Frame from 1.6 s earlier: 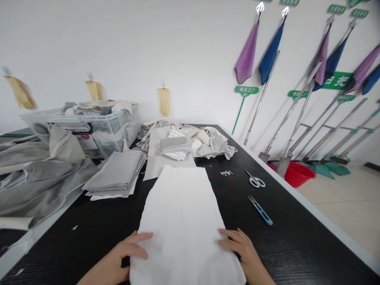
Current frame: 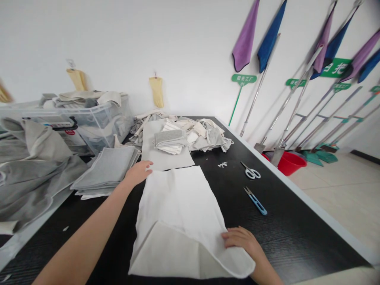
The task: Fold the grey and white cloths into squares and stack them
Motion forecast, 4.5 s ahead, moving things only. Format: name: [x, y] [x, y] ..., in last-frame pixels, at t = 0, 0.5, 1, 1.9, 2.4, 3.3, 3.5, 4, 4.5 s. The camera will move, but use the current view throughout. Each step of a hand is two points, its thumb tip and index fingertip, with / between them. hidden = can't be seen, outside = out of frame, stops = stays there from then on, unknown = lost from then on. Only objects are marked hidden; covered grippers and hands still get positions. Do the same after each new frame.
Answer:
white cloth: [177, 220] [181, 221] [181, 216] [176, 198] stops
left hand: [152, 172]/[154, 166] [157, 244]/[167, 213] [137, 240]/[140, 239] [150, 188]/[150, 187] [147, 185]/[145, 187] [150, 188]/[144, 192] [145, 188]/[138, 187] [167, 191]/[165, 181] [156, 184]/[145, 175]
right hand: [230, 253]/[226, 249] [228, 251]/[220, 245] [228, 232]/[226, 236] [203, 185]/[205, 186] [207, 183]/[207, 186] [207, 186]/[211, 188] [208, 185]/[210, 181] [189, 191]/[192, 179] [200, 184]/[209, 167]

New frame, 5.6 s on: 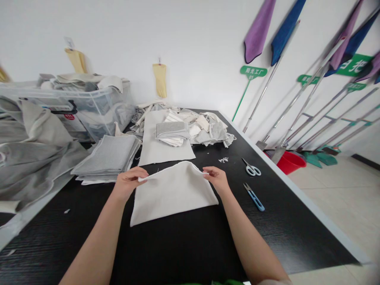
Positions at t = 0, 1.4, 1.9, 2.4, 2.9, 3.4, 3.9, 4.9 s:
white cloth: [176, 192] [185, 192] [179, 211] [181, 202] [190, 197] [187, 212] [184, 216] [184, 179]
left hand: [147, 180]/[146, 178] [144, 199]/[141, 203] [123, 199]/[128, 202] unknown
right hand: [204, 175]/[203, 169] [203, 129]/[201, 127] [214, 193]/[205, 197] [187, 259]/[180, 247] [207, 229]/[202, 229] [221, 253]/[207, 229] [216, 222]/[204, 207] [205, 188]/[206, 193]

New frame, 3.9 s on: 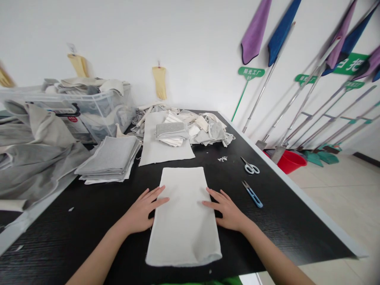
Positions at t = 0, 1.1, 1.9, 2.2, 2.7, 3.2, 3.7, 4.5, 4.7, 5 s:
white cloth: [183, 212] [184, 177] [184, 178] [184, 183] [183, 182] [184, 186] [174, 205] [171, 208] [161, 196] [112, 105]
right hand: [215, 218]/[203, 203] [204, 186]/[205, 191] [208, 183]/[207, 189] [206, 189]/[207, 195] [205, 184]/[205, 189] [206, 191]/[208, 196] [186, 258]/[186, 260] [174, 270]/[169, 264] [173, 266]/[168, 262] [173, 259]/[167, 256]

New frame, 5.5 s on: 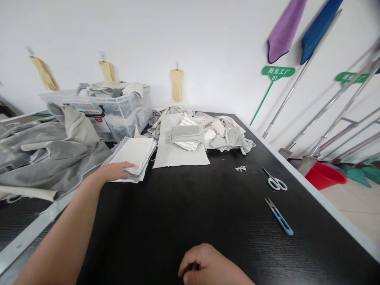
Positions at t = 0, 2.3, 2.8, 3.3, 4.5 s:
white cloth: [174, 151] [183, 148] [188, 133] [186, 163] [183, 168]
left hand: [129, 174]/[134, 166] [185, 152]/[184, 150] [190, 131]/[188, 133] [186, 181]/[185, 182] [184, 132]/[182, 134]

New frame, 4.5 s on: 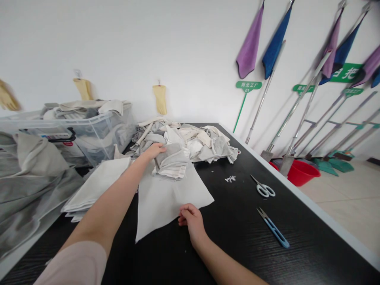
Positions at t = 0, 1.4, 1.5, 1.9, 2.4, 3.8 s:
white cloth: [169, 190] [170, 188] [170, 188] [168, 188] [160, 188] [131, 219]
small grey cloth: [170, 154] [212, 150] [210, 155] stops
folded striped white cloths: [175, 168] [175, 168] [175, 168] [175, 168] [168, 160] [171, 154]
left hand: [167, 150]/[166, 151] [173, 212]/[177, 209] [172, 215]/[177, 211] [169, 211]/[173, 209] [166, 210]/[171, 210] [80, 185]/[85, 176]
right hand: [181, 209]/[180, 210] [220, 147]/[220, 142] [218, 150]/[219, 146] [196, 197]/[191, 193] [168, 178]/[167, 165] [178, 162]/[178, 154]

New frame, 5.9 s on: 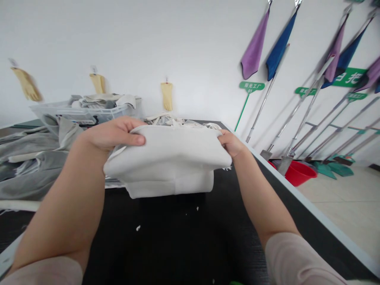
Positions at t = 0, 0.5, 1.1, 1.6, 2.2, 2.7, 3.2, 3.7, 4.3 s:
white cloth: [172, 161] [172, 176] [170, 158] [177, 177] [184, 203] [185, 201] [185, 197] [185, 185] [183, 185]
left hand: [151, 136]/[156, 135] [157, 142]/[158, 143] [156, 124]/[154, 118] [138, 191]/[149, 192] [142, 244]/[144, 248] [141, 222]/[140, 224] [147, 187]/[146, 186] [158, 163]/[156, 162] [160, 167]/[159, 168]
right hand: [216, 142]/[213, 141] [212, 152]/[208, 151] [211, 128]/[208, 129] [236, 188]/[228, 190] [239, 240]/[225, 246] [236, 222]/[227, 225] [228, 193]/[224, 194] [218, 170]/[215, 168] [208, 170]/[207, 169]

